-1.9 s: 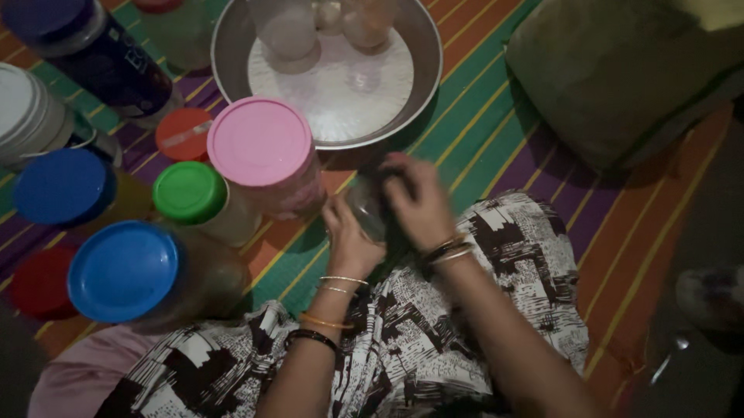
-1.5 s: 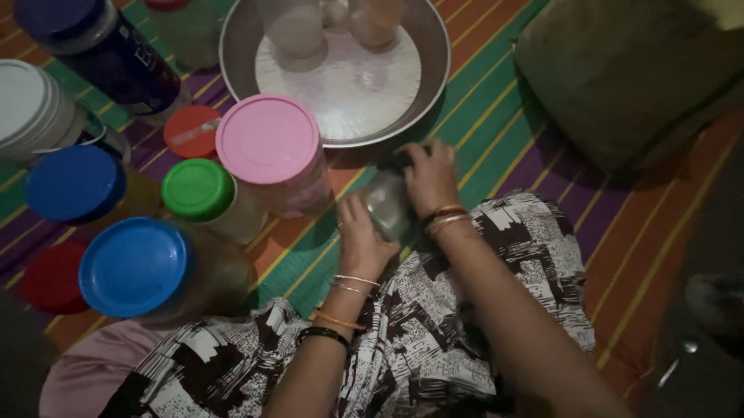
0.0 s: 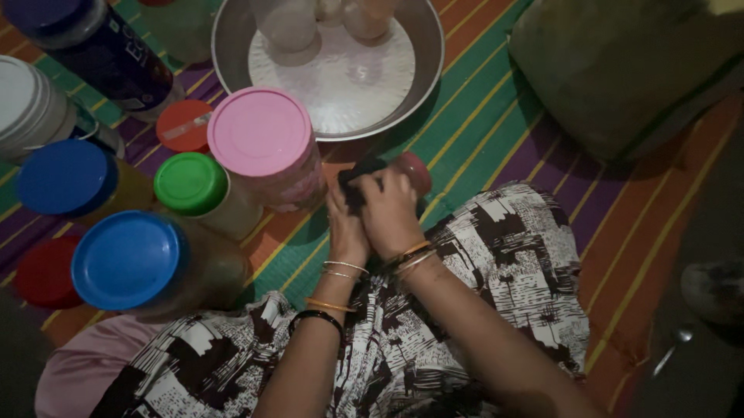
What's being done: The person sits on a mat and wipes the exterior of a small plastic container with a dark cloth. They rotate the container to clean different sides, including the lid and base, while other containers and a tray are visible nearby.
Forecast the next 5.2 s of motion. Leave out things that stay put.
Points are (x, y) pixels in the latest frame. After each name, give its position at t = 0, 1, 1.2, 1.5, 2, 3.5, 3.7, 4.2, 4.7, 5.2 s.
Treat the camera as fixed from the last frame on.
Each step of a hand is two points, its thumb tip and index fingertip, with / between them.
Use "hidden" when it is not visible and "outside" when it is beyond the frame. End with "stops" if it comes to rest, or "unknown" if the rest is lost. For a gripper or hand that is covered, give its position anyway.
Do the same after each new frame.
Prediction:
small clear jar with dark pink lid: (395, 188) (385, 197) (394, 196) (389, 193) (393, 180) (382, 193) (389, 185) (387, 188) (379, 188) (374, 192)
dark cloth: (360, 179) (393, 178) (410, 170) (409, 165) (366, 172) (398, 169) (357, 181) (407, 157) (406, 160) (401, 143)
left hand: (374, 210)/(354, 177) (352, 214)/(353, 173) (398, 236)/(356, 177) (399, 222)/(346, 184) (379, 216)/(338, 176) (376, 230)/(343, 181) (369, 214)/(337, 179) (379, 227)/(341, 176) (386, 205)/(338, 189) (388, 227)/(328, 180)
right hand: (374, 201)/(361, 183) (410, 179)/(397, 155) (424, 167)/(419, 146) (424, 172)/(416, 155) (381, 200)/(367, 176) (410, 179)/(404, 151) (371, 207)/(359, 181) (417, 166)/(407, 144) (418, 171)/(406, 147) (417, 142)/(411, 118)

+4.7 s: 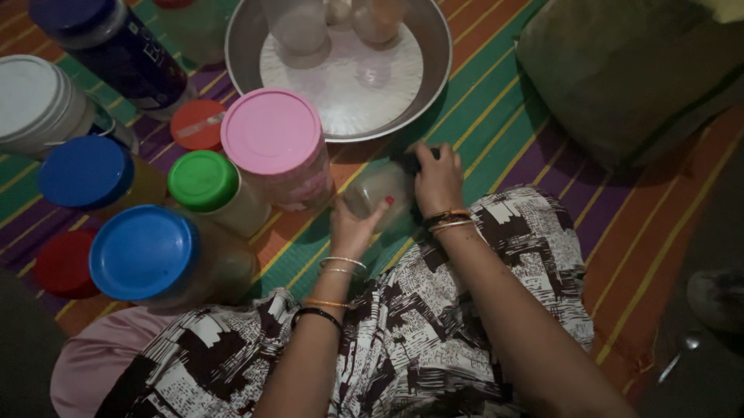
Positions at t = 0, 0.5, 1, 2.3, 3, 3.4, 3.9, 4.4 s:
small clear jar with dark pink lid: (385, 189) (379, 193) (386, 197) (377, 197) (398, 202) (402, 181) (404, 182) (395, 179)
dark cloth: (412, 163) (407, 145) (398, 159) (378, 184) (419, 170) (432, 176) (452, 159) (478, 125)
left hand: (391, 206)/(344, 190) (393, 228)/(334, 181) (395, 228)/(350, 180) (385, 225)/(337, 181) (405, 224)/(382, 173) (422, 225)/(376, 155) (420, 217)/(379, 146) (408, 216)/(369, 155)
right hand: (423, 173)/(412, 150) (422, 145)/(417, 120) (402, 162)/(398, 152) (379, 190)/(368, 175) (430, 169)/(424, 155) (446, 150)/(448, 142) (485, 139)/(481, 136) (513, 108)/(518, 93)

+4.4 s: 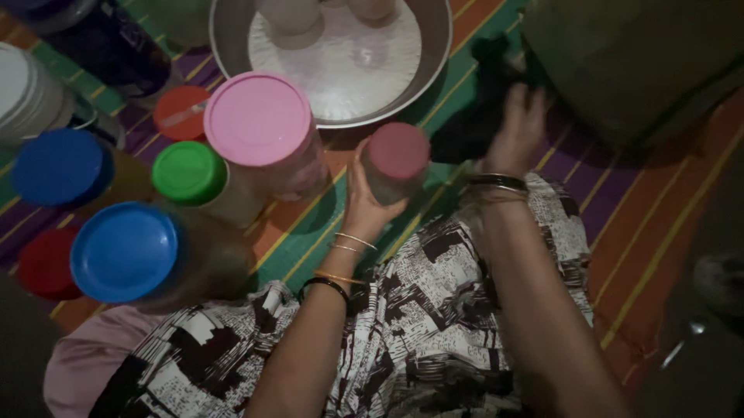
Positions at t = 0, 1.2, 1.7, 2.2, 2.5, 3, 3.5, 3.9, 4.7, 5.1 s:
small clear jar with dark pink lid: (393, 166) (387, 177) (386, 171) (381, 176) (389, 174) (387, 181) (386, 165) (386, 171) (388, 172) (391, 168)
dark cloth: (480, 107) (403, 155) (392, 145) (371, 142) (392, 142) (382, 145) (369, 171) (387, 138) (377, 150) (397, 159)
left hand: (407, 204)/(366, 141) (391, 179)/(367, 149) (396, 202)/(360, 151) (388, 185)/(368, 152) (408, 196)/(376, 152) (397, 184)/(369, 146) (398, 179)/(377, 150) (401, 200)/(362, 146) (399, 195)/(366, 150) (409, 198)/(367, 142)
right hand: (519, 88)/(524, 71) (369, 181)/(363, 157) (415, 137)/(416, 108) (376, 168)/(376, 130) (415, 145)/(402, 121) (364, 167)/(392, 116) (380, 197)/(364, 157) (404, 156)/(390, 124) (397, 170)/(377, 134) (417, 173)/(400, 140)

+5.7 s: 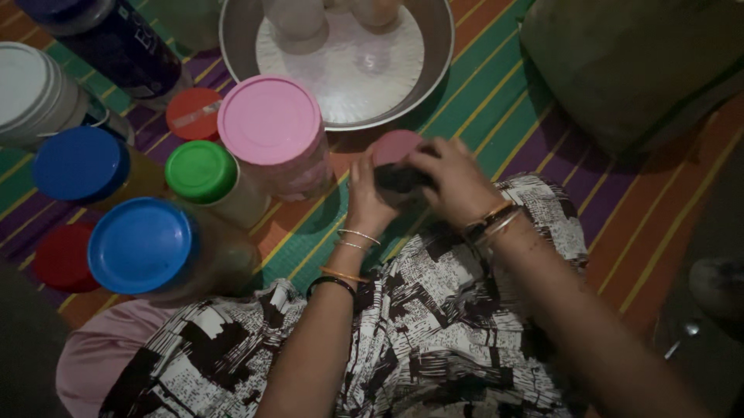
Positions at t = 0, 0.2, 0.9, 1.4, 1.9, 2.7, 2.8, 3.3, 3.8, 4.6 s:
small clear jar with dark pink lid: (395, 170) (396, 172) (393, 173) (395, 169) (385, 173) (392, 178) (394, 177) (390, 188) (394, 188) (394, 194)
dark cloth: (401, 178) (400, 144) (402, 143) (407, 176) (378, 177) (386, 138) (396, 135) (404, 154) stops
left hand: (411, 198)/(375, 144) (409, 202)/(372, 144) (409, 204)/(371, 144) (412, 203)/(375, 143) (395, 184)/(383, 153) (410, 198)/(371, 151) (407, 208)/(366, 152) (385, 218)/(370, 160) (380, 187)/(379, 158) (404, 207)/(405, 173)
right hand: (427, 191)/(403, 162) (417, 160)/(403, 128) (417, 159)/(406, 125) (432, 190)/(411, 161) (394, 199)/(365, 179) (381, 151)/(384, 124) (389, 143)/(394, 117) (408, 171)/(403, 142) (410, 164)/(401, 140) (405, 157)/(392, 146)

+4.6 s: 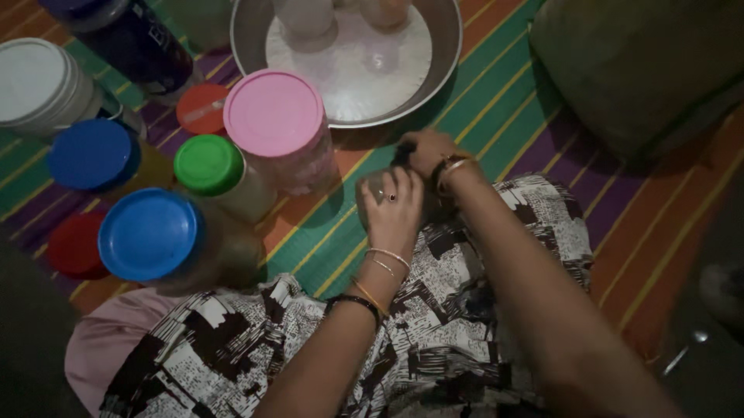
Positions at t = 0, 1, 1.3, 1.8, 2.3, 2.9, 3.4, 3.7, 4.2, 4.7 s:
small clear jar with dark pink lid: (398, 192) (398, 179) (394, 187) (386, 168) (389, 175) (388, 173) (393, 177) stops
dark cloth: (407, 157) (431, 188) (433, 188) (403, 171) (418, 171) (406, 172) (413, 173) stops
left hand: (407, 204)/(409, 170) (394, 188)/(397, 156) (405, 200)/(408, 171) (389, 197)/(376, 129) (381, 197)/(393, 156) (392, 207)/(366, 148) (384, 193)/(392, 158) (391, 186)/(379, 150) (382, 206)/(380, 153) (394, 215)/(376, 153)
right hand: (409, 155)/(397, 145) (441, 193)/(419, 152) (465, 193)/(439, 151) (410, 165)/(396, 129) (428, 192)/(397, 139) (420, 180)/(398, 135) (433, 195)/(399, 142) (425, 190)/(404, 135) (429, 188)/(396, 142) (430, 180)/(407, 143)

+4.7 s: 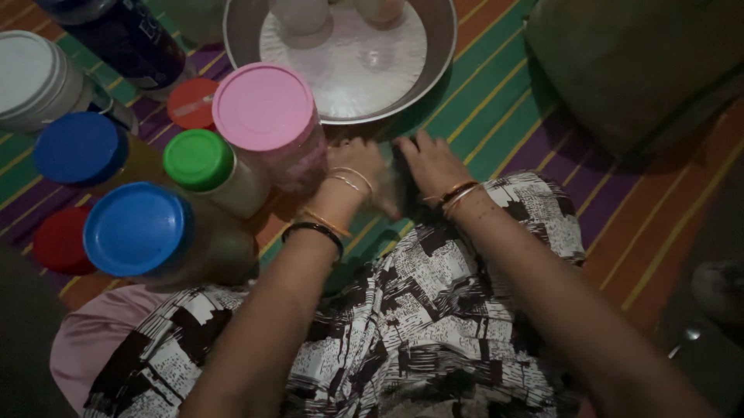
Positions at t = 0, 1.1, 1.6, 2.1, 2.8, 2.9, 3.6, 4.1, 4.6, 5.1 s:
small clear jar with dark pink lid: (389, 176) (393, 195) (399, 179) (401, 178) (399, 179) (403, 178) (397, 168) (395, 178) (389, 171) (403, 178)
dark cloth: (406, 171) (389, 168) (412, 185) (400, 190) (397, 189) (422, 199) (453, 155) (418, 137) (419, 171) (427, 148)
left hand: (386, 213)/(369, 150) (411, 211)/(386, 157) (411, 204)/(384, 153) (415, 213)/(380, 153) (412, 211)/(382, 153) (408, 214)/(382, 154) (416, 205)/(378, 136) (412, 212)/(382, 146) (403, 190)/(367, 145) (399, 222)/(377, 147)
right hand: (422, 177)/(399, 140) (392, 183)/(385, 140) (425, 202)/(401, 175) (411, 210)/(388, 177) (412, 206)/(387, 178) (446, 210)/(411, 191) (447, 153)/(442, 124) (414, 149)/(402, 132) (406, 176)/(426, 143) (412, 157)/(406, 142)

